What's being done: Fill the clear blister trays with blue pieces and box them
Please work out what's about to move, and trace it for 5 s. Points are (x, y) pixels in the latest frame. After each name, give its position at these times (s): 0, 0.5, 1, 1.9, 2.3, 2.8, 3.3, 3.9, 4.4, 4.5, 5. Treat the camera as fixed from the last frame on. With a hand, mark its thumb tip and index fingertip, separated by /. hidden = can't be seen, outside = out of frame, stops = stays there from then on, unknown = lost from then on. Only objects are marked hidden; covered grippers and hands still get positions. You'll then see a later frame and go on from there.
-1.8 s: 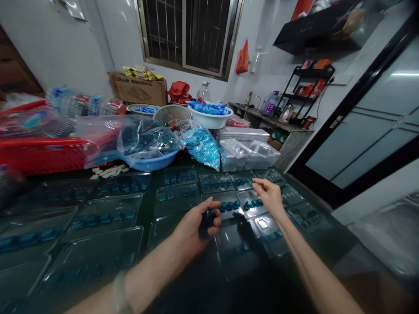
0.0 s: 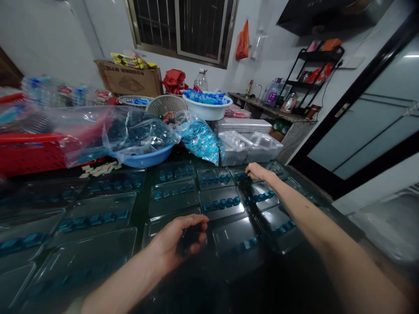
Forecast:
handful of blue pieces: (191, 236) (187, 240) (183, 240) (181, 242) (179, 240) (183, 241) (179, 236) (180, 245) (193, 266) (195, 265) (213, 248)
small blue plastic piece: hidden hidden hidden hidden hidden hidden hidden (196, 241) (213, 235) (213, 237) (247, 207)
left hand: (203, 220)/(206, 220) (200, 223)/(204, 221) (197, 223)/(201, 221) (195, 224)/(199, 222) (192, 220)/(197, 219) (195, 222)/(200, 222) (182, 212)/(194, 217) (184, 214)/(197, 216) (209, 236)/(211, 239) (211, 235)/(213, 238) (226, 226)/(231, 230)

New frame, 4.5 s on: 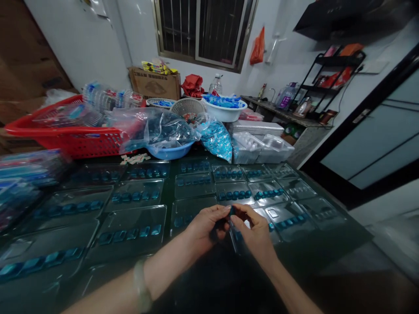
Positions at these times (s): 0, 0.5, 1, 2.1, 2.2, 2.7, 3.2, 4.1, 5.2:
handful of blue pieces: (218, 228) (231, 220) (222, 212) (222, 203) (222, 204) (234, 214) (236, 221) (244, 218) (222, 211)
small blue plastic piece: (232, 211) (258, 195) (267, 169) hidden hidden hidden hidden hidden hidden
small blue plastic piece: hidden hidden hidden hidden hidden (245, 207) (250, 205) (257, 208) (269, 171)
left hand: (231, 208)/(232, 211) (241, 205)/(245, 209) (232, 196)/(234, 201) (224, 185)/(233, 189) (224, 185)/(234, 189) (238, 193)/(249, 200) (250, 203)/(251, 209) (257, 204)/(258, 208) (229, 194)/(234, 202)
right hand: (235, 218)/(233, 207) (261, 194)/(260, 191) (267, 168)/(268, 167) (261, 168)/(263, 164) (251, 182)/(248, 176) (252, 209)/(247, 206) (256, 209)/(251, 205) (263, 213)/(257, 203) (268, 168)/(269, 168)

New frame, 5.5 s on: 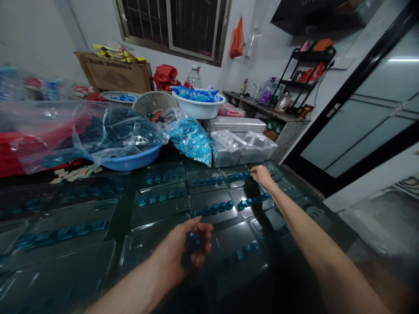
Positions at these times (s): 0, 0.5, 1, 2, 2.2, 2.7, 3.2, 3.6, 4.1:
handful of blue pieces: (192, 244) (189, 230) (190, 240) hidden hidden hidden hidden hidden hidden
small blue plastic piece: hidden hidden hidden (217, 262) (214, 258) (216, 261) (221, 266) (226, 289) (237, 289)
left hand: (202, 219)/(209, 228) (188, 204)/(201, 211) (187, 210)/(206, 221) (219, 270)/(220, 261) (217, 271)/(220, 263) (217, 273)/(216, 265) (220, 277)/(222, 272) (225, 305)/(227, 292) (240, 310)/(236, 295)
right hand: (250, 172)/(251, 171) (248, 172)/(248, 163) (190, 279)/(174, 271) (224, 263)/(224, 252) (220, 268)/(217, 252) (221, 273)/(220, 264) (224, 281)/(227, 276) (226, 308)/(235, 295) (244, 296)/(245, 293)

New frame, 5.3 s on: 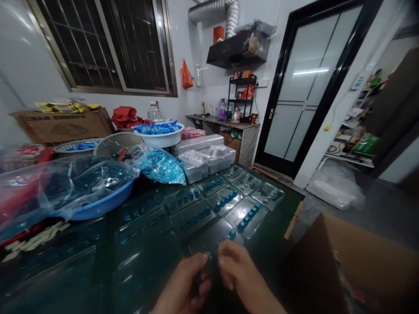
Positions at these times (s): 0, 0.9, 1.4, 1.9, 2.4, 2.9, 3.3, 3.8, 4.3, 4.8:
small blue plastic piece: (213, 256) (233, 174) (229, 175) hidden hidden hidden hidden hidden hidden hidden
small blue plastic piece: hidden hidden (188, 225) (186, 221) (194, 227) (196, 233) (188, 241) (187, 246) (192, 251) (198, 247)
left hand: (210, 251)/(205, 270) (192, 226)/(195, 224) (186, 226)/(188, 224) (186, 220)/(188, 217) (192, 222)/(197, 224) (192, 232)/(195, 231) (188, 242)/(190, 234) (188, 247)/(191, 242) (190, 254)/(198, 246) (202, 248)/(202, 246)
right hand: (222, 260)/(220, 251) (231, 174)/(232, 174) (228, 175)/(230, 173) (222, 177)/(225, 172) (201, 227)/(197, 226) (201, 234)/(196, 229) (195, 243)/(189, 237) (196, 248)/(190, 252) (200, 250)/(193, 251) (207, 250)/(200, 242)

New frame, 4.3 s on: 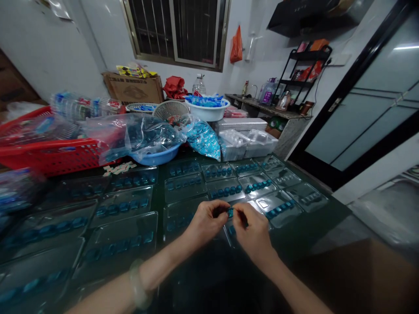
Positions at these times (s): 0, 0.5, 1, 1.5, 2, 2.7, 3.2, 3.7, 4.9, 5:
small blue plastic piece: (230, 213) (237, 211) (260, 191) (269, 160) (264, 162) hidden hidden hidden hidden hidden
small blue plastic piece: hidden hidden hidden (234, 191) (234, 188) (237, 187) (236, 205) (233, 207) (255, 199) (256, 198)
left hand: (230, 214)/(236, 211) (242, 213)/(240, 212) (250, 197)/(248, 199) (234, 186)/(234, 188) (235, 187)/(236, 185) (238, 184)/(239, 189) (243, 197)/(239, 204) (236, 203)/(235, 208) (258, 197)/(257, 195) (260, 197)/(259, 195)
right hand: (237, 214)/(231, 213) (246, 216)/(240, 208) (266, 188)/(262, 185) (269, 157)/(270, 158) (265, 159)/(266, 159) (241, 191)/(239, 191) (240, 206)/(236, 208) (234, 208)/(234, 214) (261, 203)/(257, 195) (261, 202)/(258, 196)

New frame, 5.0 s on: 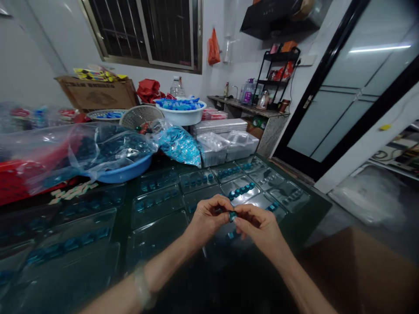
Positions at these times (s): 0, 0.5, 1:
small blue plastic piece: (232, 215) (257, 171) (252, 163)
left hand: (236, 215)/(235, 212) (225, 197)/(224, 195) (191, 193)/(190, 194)
right hand: (238, 220)/(235, 211) (257, 170)/(257, 170) (253, 161)/(255, 161)

